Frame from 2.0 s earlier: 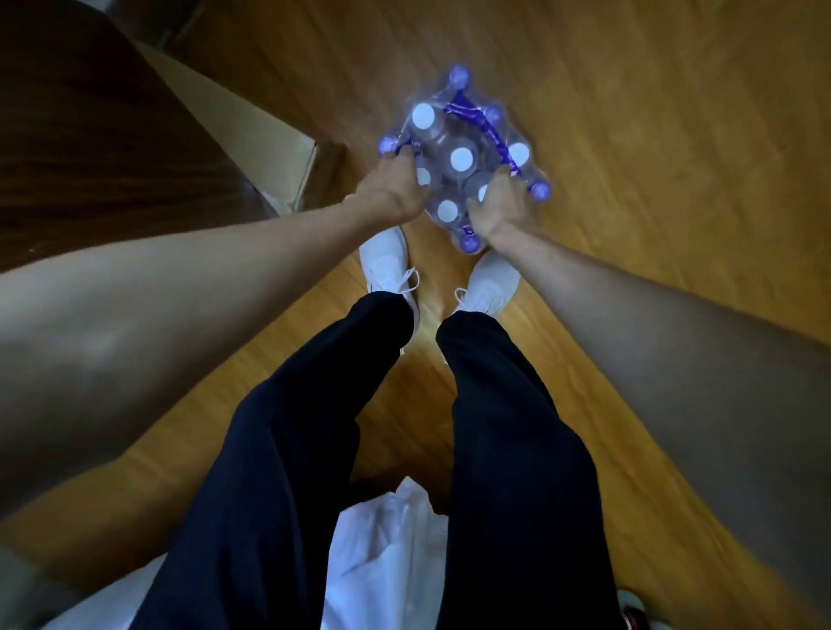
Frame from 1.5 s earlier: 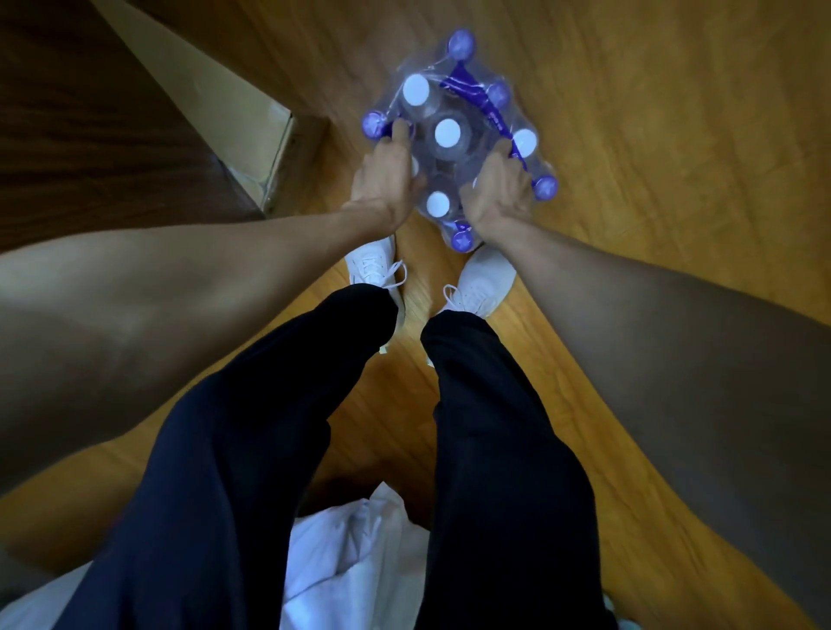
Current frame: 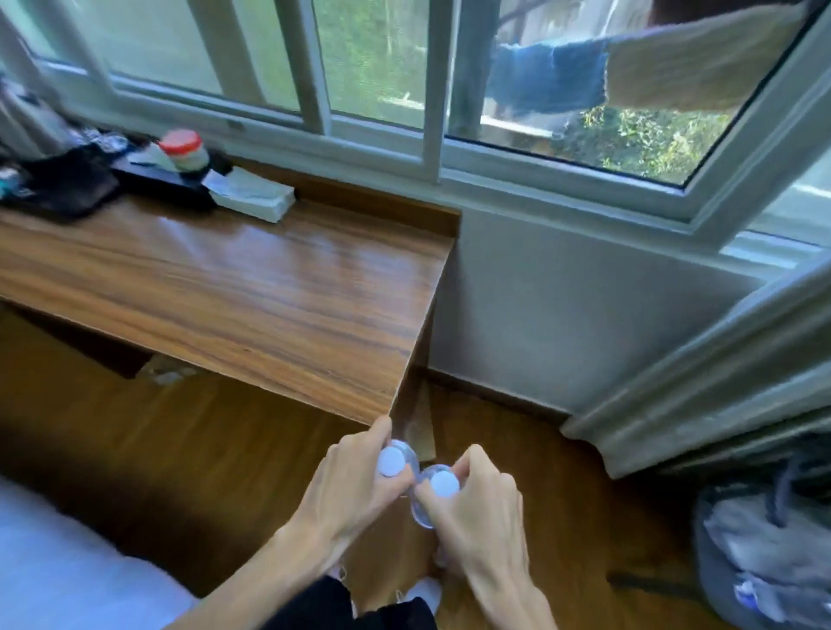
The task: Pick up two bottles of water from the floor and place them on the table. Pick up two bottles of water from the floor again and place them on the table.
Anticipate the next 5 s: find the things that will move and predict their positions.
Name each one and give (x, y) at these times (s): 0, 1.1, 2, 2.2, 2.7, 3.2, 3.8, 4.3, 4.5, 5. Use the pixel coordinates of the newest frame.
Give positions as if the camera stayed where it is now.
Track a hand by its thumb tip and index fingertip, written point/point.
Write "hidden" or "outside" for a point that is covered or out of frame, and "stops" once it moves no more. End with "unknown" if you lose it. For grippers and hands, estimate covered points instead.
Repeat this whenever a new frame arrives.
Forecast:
water bottle with white cap and blue label: (399, 464) (17, 279) (66, 183) (70, 174) (85, 167) (93, 169) (106, 172) (119, 179) (124, 183) (127, 196)
water bottle with white cap and blue label: (434, 495) (77, 283) (93, 189) (99, 178) (114, 174) (119, 176) (126, 182) (133, 183) (139, 184) (144, 188)
left hand: (420, 465)/(393, 454) (21, 233)/outside (55, 149)/(30, 143) (57, 134)/(37, 131) (64, 121)/(51, 116) (65, 120)/(52, 115) (72, 124)/(55, 113) (73, 128)/(61, 119) (75, 131)/(66, 121) (57, 104)/(60, 94)
right hand: (414, 478)/(452, 484) (13, 229)/(66, 227) (53, 138)/(80, 147) (59, 129)/(84, 138) (77, 125)/(95, 132) (77, 127)/(97, 130) (80, 132)/(98, 134) (83, 133)/(100, 131) (86, 136)/(102, 130) (80, 121)/(109, 117)

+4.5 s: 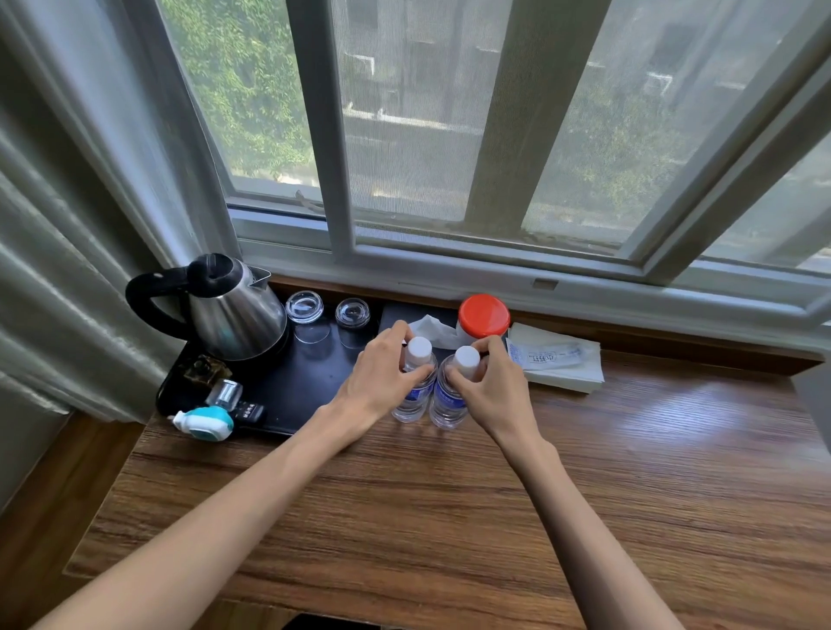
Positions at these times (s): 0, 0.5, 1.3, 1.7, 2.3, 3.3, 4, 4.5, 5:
left hand: (431, 364)/(412, 349) (460, 354)/(453, 334) outside outside outside outside/(736, 625) outside outside outside
right hand: (446, 367)/(469, 356) (494, 372)/(520, 353) outside outside outside outside outside outside outside

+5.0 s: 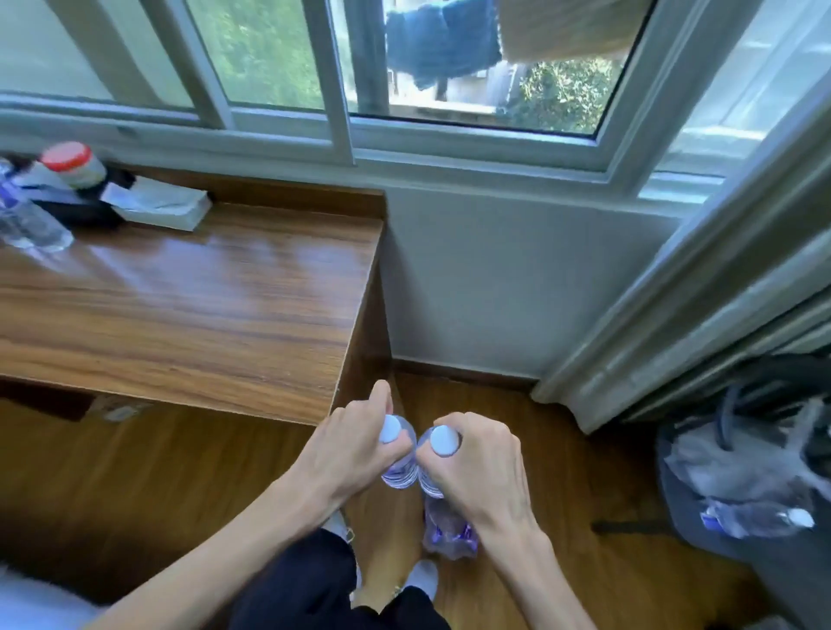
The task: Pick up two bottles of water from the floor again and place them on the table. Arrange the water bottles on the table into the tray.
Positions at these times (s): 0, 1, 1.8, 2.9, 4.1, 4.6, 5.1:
water bottle with white cap and blue label: (397, 455) outside outside outside outside outside outside
water bottle with white cap and blue label: (436, 460) outside outside outside outside outside outside
left hand: (404, 431)/(386, 418) outside outside outside outside outside outside
right hand: (425, 443)/(438, 448) outside outside outside outside outside outside

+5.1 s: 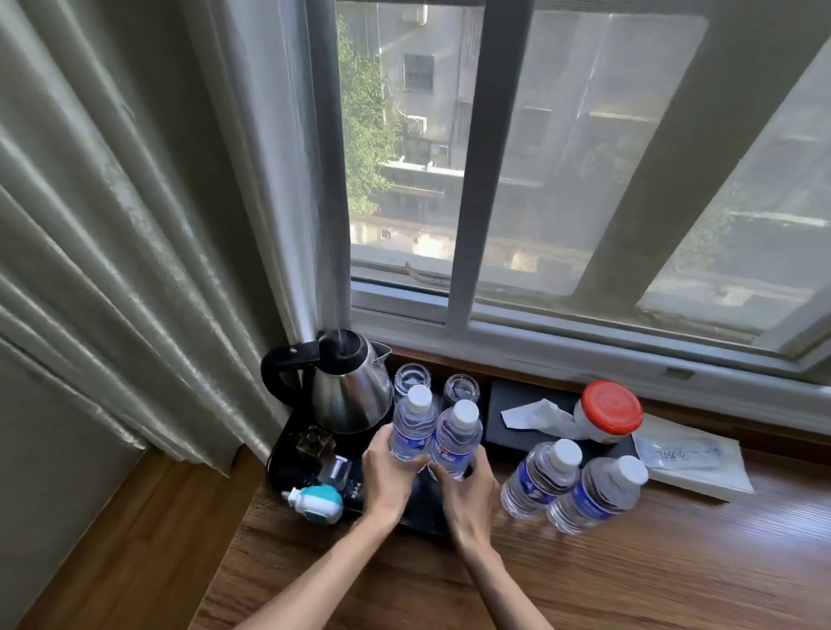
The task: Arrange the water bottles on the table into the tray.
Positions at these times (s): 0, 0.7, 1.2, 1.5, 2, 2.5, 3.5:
water bottle with white cap and blue label: (538, 481) (538, 481) (538, 481) (538, 481) (541, 480) (493, 497) (407, 441)
water bottle with white cap and blue label: (596, 495) (596, 495) (596, 495) (596, 495) (597, 496) (551, 512) (452, 454)
water bottle with white cap and blue label: (412, 426) (415, 399) stops
water bottle with white cap and blue label: (456, 440) (458, 411) stops
left hand: (431, 462)/(412, 437) (430, 433)/(409, 410) (488, 530)/(472, 478) (568, 523)/(539, 465) (567, 513)/(543, 467) (530, 533)/(498, 491) (427, 471)/(401, 444)
right hand: (428, 460)/(449, 446) (435, 434)/(461, 420) (515, 538)/(522, 524) (571, 532)/(620, 512) (562, 514)/(585, 492) (522, 540)/(541, 508) (425, 473)/(450, 460)

